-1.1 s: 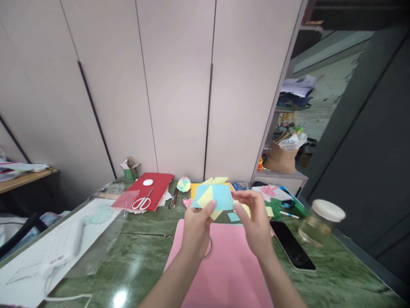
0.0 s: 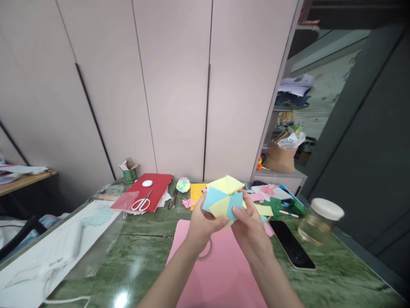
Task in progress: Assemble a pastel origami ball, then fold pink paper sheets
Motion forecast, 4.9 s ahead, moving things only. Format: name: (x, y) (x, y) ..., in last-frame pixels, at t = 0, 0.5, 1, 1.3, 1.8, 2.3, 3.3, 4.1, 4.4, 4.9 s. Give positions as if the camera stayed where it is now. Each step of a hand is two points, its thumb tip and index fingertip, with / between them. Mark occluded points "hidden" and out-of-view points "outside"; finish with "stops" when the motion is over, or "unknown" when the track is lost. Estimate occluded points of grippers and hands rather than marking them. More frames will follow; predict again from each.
yellow and blue origami ball: (224, 198) (224, 199) (227, 198) (229, 200) (243, 192) (238, 191) (229, 211) stops
thin white tape roll: (204, 247) (204, 247) (204, 247) (204, 247) (196, 241) (200, 227) (221, 198) (239, 215) (236, 215) (236, 211)
left hand: (231, 217)/(220, 193) (232, 217)/(222, 194) (232, 218)/(221, 195) (233, 220)/(223, 199) (209, 249)/(214, 240) (213, 235)/(213, 227) (221, 216)/(220, 208) (233, 237)/(240, 212) (230, 230)/(236, 210) (234, 229)/(244, 236)
right hand: (235, 206)/(237, 188) (231, 209)/(234, 185) (230, 209)/(234, 185) (232, 209)/(238, 185) (238, 199)/(255, 180) (234, 204)/(239, 188) (235, 210)/(230, 193) (241, 200)/(235, 201) (241, 201)/(234, 198) (245, 210)/(237, 200)

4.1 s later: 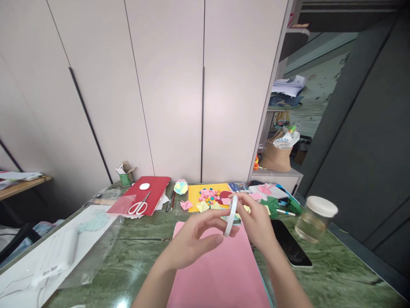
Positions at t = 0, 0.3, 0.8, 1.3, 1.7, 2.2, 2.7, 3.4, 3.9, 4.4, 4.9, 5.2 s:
thin white tape roll: (231, 215) (228, 215) (228, 211) (225, 218) (222, 207) (218, 205) (219, 197) (208, 202) (205, 202) (204, 201) (198, 212) (194, 221)
left hand: (226, 237)/(233, 212) (223, 230)/(230, 211) (228, 229)/(237, 236) (232, 237)/(231, 236) (226, 224)/(227, 232) (226, 223)/(226, 231) (225, 224)/(227, 220) (212, 215)/(215, 222) (214, 216)/(217, 221) (217, 222)/(223, 225) (201, 221)/(198, 222) (204, 227)/(202, 221)
right hand: (235, 200)/(230, 201) (235, 201)/(228, 199) (239, 210)/(230, 200) (232, 209)/(223, 201) (233, 212)/(228, 200) (236, 206)/(229, 202) (226, 210)/(229, 190) (234, 216)/(219, 205) (231, 213)/(223, 210) (230, 211)/(229, 211) (230, 220)/(224, 199) (227, 212)/(219, 196)

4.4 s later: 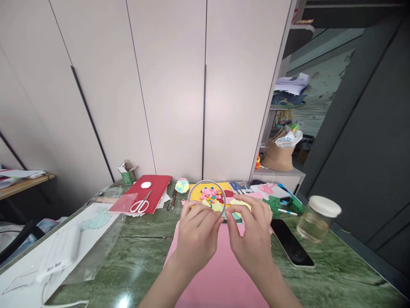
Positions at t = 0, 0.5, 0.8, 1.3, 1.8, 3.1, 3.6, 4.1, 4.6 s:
thin white tape roll: (206, 200) (199, 212) (194, 220) (186, 235) stops
small piece of white tape: hidden hidden hidden (252, 180) (246, 177) (259, 179) (253, 182) (254, 181) (222, 207)
left hand: (220, 222)/(226, 225) (202, 220)/(200, 221) (206, 226)/(203, 219) (210, 198)/(219, 190) (209, 207)/(210, 183) (219, 207)/(214, 187) (219, 206)/(215, 193) (216, 203)/(217, 194) (217, 206)/(213, 196)
right hand: (232, 210)/(231, 210) (232, 219)/(225, 198) (228, 212)/(220, 195) (233, 202)/(256, 179) (230, 204)/(248, 177) (237, 202)/(263, 180) (233, 203)/(256, 181) (235, 205)/(258, 182) (227, 208)/(222, 208)

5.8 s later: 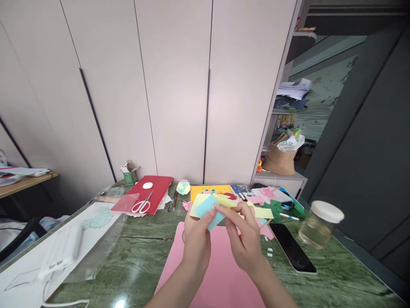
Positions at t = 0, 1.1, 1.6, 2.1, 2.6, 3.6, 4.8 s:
yellow and blue origami ball: (213, 208) (226, 201) (232, 203) (234, 205) (231, 205) (231, 204) (219, 201)
left hand: (215, 206)/(209, 194) (235, 221)/(232, 204) (235, 220)/(234, 205) (230, 216)/(233, 207) (227, 214)/(229, 208) (226, 212)/(228, 206) (226, 214)/(217, 197)
right hand: (230, 219)/(216, 206) (231, 209)/(225, 202) (235, 208)/(227, 207) (234, 210)/(228, 205) (231, 210)/(225, 201) (230, 211)/(225, 203) (233, 214)/(229, 212)

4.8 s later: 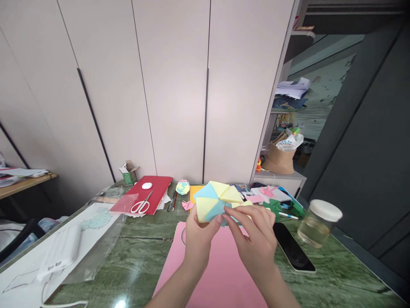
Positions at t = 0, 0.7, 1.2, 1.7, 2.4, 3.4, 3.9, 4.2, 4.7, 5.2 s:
yellow and blue origami ball: (217, 201) (217, 200) (217, 203) (216, 205) (216, 204) (215, 206) (205, 200) (206, 202) (216, 208) (211, 205)
left hand: (224, 214)/(215, 197) (226, 215)/(215, 201) (225, 215)/(216, 201) (226, 216)/(217, 202) (224, 216)/(217, 201) (222, 217)/(220, 203) (210, 203)/(206, 189) (211, 203)/(208, 190) (218, 208)/(216, 193) (221, 212)/(211, 198)
right hand: (231, 213)/(227, 212) (234, 214)/(229, 213) (234, 214)/(230, 212) (234, 215)/(231, 215) (232, 217)/(230, 217) (238, 221)/(236, 224) (262, 207)/(259, 208) (261, 198)/(261, 204) (236, 210)/(235, 204) (233, 215)/(230, 214)

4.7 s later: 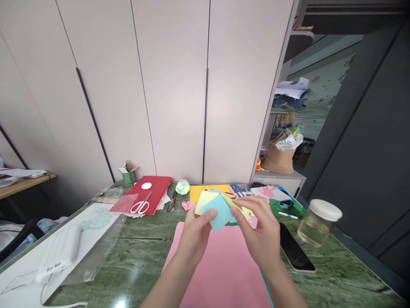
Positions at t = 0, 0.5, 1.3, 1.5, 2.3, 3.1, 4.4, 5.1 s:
yellow and blue origami ball: (216, 208) (211, 205) (215, 202) (221, 203) (221, 207) (219, 208) (219, 208) (225, 204)
left hand: (217, 208)/(216, 193) (220, 212)/(210, 198) (217, 211)/(209, 188) (222, 213)/(216, 192) (219, 210)/(220, 201) (222, 215)/(220, 204) (215, 206)/(212, 193) (215, 205)/(210, 201)
right hand: (236, 210)/(234, 204) (232, 215)/(230, 214) (237, 213)/(228, 202) (231, 211)/(228, 200) (228, 213)/(226, 204) (238, 207)/(231, 200) (227, 210)/(222, 196) (228, 210)/(228, 199)

